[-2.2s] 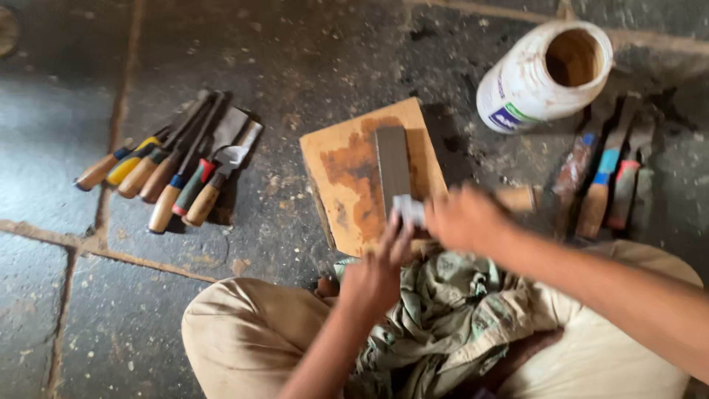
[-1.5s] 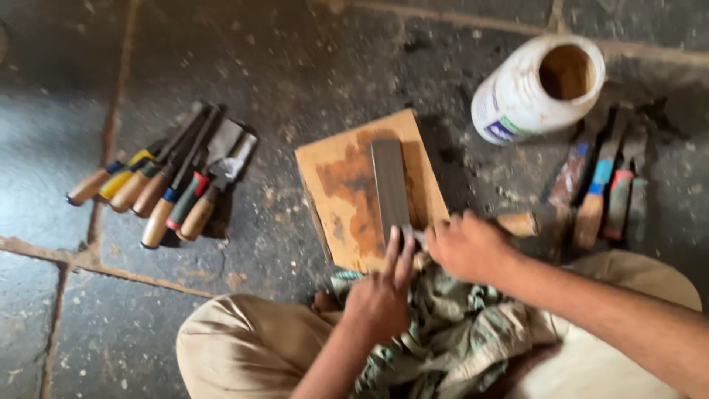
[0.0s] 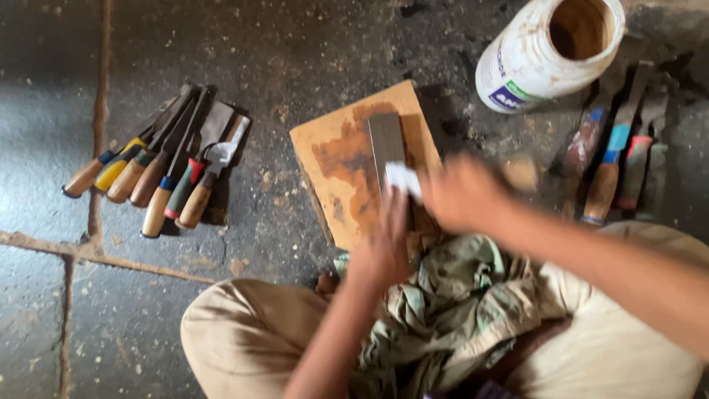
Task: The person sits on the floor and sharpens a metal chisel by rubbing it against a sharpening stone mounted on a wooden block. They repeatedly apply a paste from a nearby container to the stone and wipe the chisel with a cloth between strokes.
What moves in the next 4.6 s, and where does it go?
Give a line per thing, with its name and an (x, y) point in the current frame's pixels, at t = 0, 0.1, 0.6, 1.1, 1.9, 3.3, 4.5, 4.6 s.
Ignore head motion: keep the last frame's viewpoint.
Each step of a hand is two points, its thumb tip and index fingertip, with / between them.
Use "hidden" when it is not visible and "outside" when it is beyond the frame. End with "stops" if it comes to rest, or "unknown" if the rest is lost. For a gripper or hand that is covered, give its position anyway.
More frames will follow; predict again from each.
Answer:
wide chisel with wooden handle: (461, 178) (473, 224) (464, 204) (452, 170) (462, 185) (553, 302) (464, 215) (460, 218)
crumpled green cloth: (449, 310) (449, 310) (449, 310) (449, 310) (449, 310) (453, 331) (453, 360) (453, 360)
left hand: (396, 242)/(397, 178) (397, 286)/(407, 235) (394, 250)/(404, 195) (388, 219)/(392, 170) (399, 236)/(404, 189) (466, 357)/(458, 342) (420, 293)/(408, 240) (425, 261)/(413, 208)
right hand: (432, 190)/(443, 188) (444, 226)/(457, 220) (434, 217)/(446, 213) (425, 180)/(433, 180) (435, 205)/(442, 199) (543, 272)/(519, 285) (444, 213)/(449, 221) (438, 210)/(440, 208)

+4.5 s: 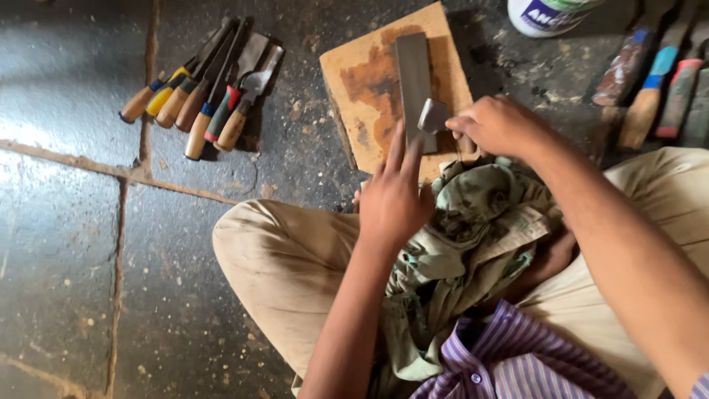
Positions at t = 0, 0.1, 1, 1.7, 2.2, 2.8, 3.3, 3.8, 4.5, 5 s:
wide chisel with wooden handle: (476, 127) (472, 128) (475, 136) (460, 75) (462, 86) (465, 154) (462, 168) (461, 173) (469, 161) (487, 126)
left hand: (424, 192)/(417, 136) (433, 168)/(424, 110) (437, 181)/(435, 113) (437, 138)/(411, 65) (440, 138)/(412, 63) (437, 196)/(414, 131) (438, 201)/(416, 135) (432, 201)/(413, 138) (445, 190)/(428, 128) (433, 170)/(440, 118)
right hand: (457, 124)/(461, 136) (451, 124)/(454, 126) (453, 127)/(447, 115) (430, 73)/(434, 67) (439, 70)/(442, 58) (440, 133)/(437, 130) (436, 148)/(436, 140) (436, 160)/(434, 153) (441, 151)/(442, 134) (460, 122)/(461, 116)

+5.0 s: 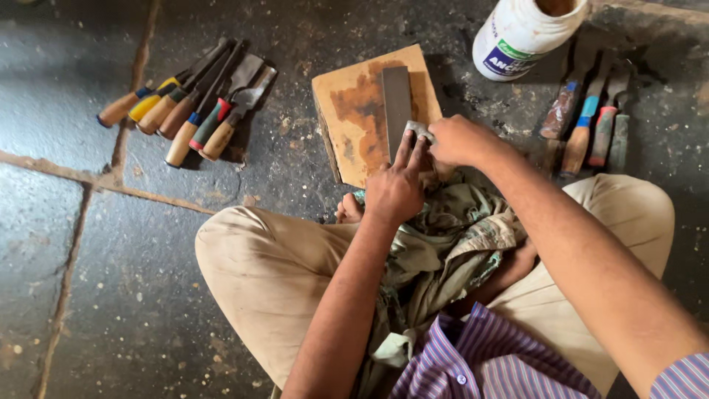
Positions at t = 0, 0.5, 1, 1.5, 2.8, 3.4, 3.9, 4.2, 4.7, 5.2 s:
wide chisel with wooden handle: (461, 147) (465, 124) (466, 146) (457, 134) (456, 148) (441, 109) (460, 158) (476, 163) (472, 129) (465, 137)
left hand: (415, 184)/(421, 138) (418, 184)/(413, 129) (408, 190)/(414, 133) (428, 182)/(411, 130) (439, 172)/(419, 110) (423, 142)/(397, 85) (439, 194)/(417, 137) (431, 201)/(432, 142) (424, 194)/(411, 137) (420, 205)/(406, 140)
right hand: (437, 144)/(438, 140) (431, 134)/(434, 128) (435, 162)/(430, 139) (429, 148)/(429, 137) (422, 138)/(425, 117) (415, 95)/(419, 86) (440, 161)/(437, 137) (443, 151)/(439, 133) (435, 144)/(440, 135) (426, 140)/(434, 130)

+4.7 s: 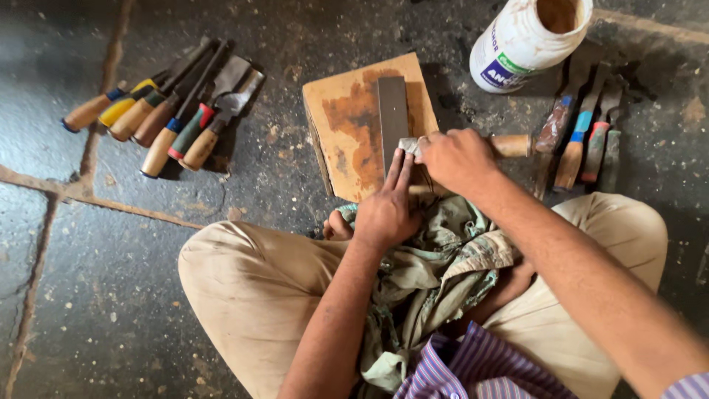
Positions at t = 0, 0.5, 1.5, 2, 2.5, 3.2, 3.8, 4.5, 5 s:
wide chisel with wooden handle: (465, 146) (458, 154) (459, 147) (456, 179) (439, 157) (441, 135) (445, 201) (449, 190) (460, 156)
left hand: (417, 210)/(405, 153) (412, 222)/(398, 155) (424, 201)/(403, 141) (435, 194)/(412, 140) (420, 181)/(396, 130) (421, 148)/(395, 94) (392, 218)/(388, 175) (415, 226)/(401, 167) (412, 223)/(400, 169)
right hand: (427, 160)/(432, 151) (419, 155)/(426, 146) (426, 153)/(427, 141) (429, 171)/(421, 158) (414, 149)/(417, 139) (417, 113)/(419, 115) (416, 181)/(411, 177) (419, 183)/(422, 171) (425, 157)/(422, 143)

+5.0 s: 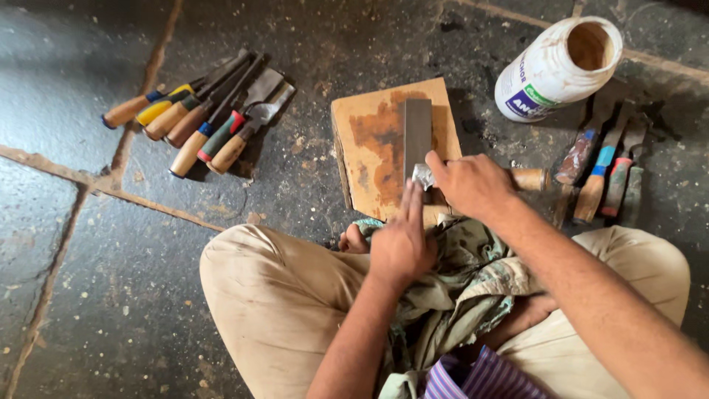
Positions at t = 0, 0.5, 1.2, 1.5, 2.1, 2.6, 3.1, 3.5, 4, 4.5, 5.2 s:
wide chisel with wooden handle: (479, 177) (477, 187) (473, 145) (464, 175) (471, 195) (472, 180) (473, 167) (475, 125) (470, 195) (487, 178) (481, 209)
left hand: (426, 240)/(417, 186) (418, 246)/(420, 197) (431, 188)/(421, 134) (408, 225)/(405, 166) (419, 221)/(430, 170) (444, 202)/(444, 138) (423, 197)/(424, 138) (431, 154)/(426, 104) (421, 226)/(426, 176) (430, 214)/(435, 165) (434, 238)/(433, 202)
right hand: (442, 176)/(440, 162) (446, 203)/(433, 185) (433, 150)/(438, 132) (445, 174)/(445, 148) (445, 182)/(447, 157) (449, 167)/(445, 147) (450, 162)/(443, 135) (443, 117)/(448, 106) (445, 182)/(444, 168) (453, 173)/(457, 170) (448, 214)/(446, 209)

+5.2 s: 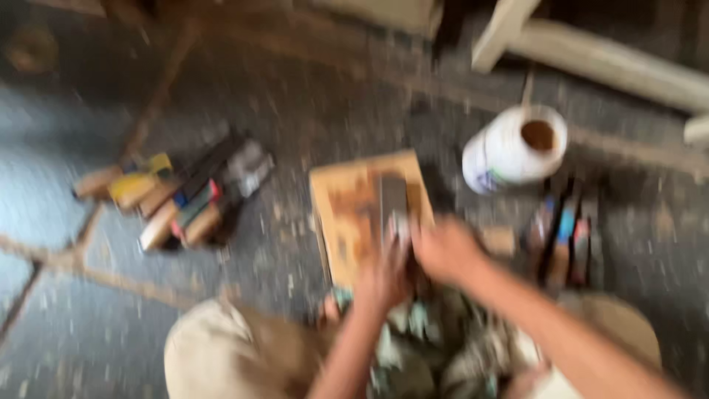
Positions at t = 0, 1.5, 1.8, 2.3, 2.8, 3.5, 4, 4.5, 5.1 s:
wide chisel with wooden handle: (452, 234) (436, 218) (433, 193) (440, 176) (446, 241) (460, 196) (460, 143) (448, 160) (444, 192)
left hand: (409, 263)/(407, 229) (383, 238)/(390, 192) (385, 198)/(396, 153) (391, 186)/(395, 140) (393, 264)/(411, 214) (402, 241)/(410, 194) (401, 207)/(404, 161) (391, 200)/(401, 153) (388, 205)/(401, 163)
right hand: (421, 239)/(420, 233) (420, 219)/(411, 195) (420, 189)/(413, 166) (429, 174)/(421, 149) (434, 227)/(412, 197) (424, 198)/(433, 195) (426, 170)/(432, 174) (419, 169)/(424, 171) (421, 190)/(417, 176)

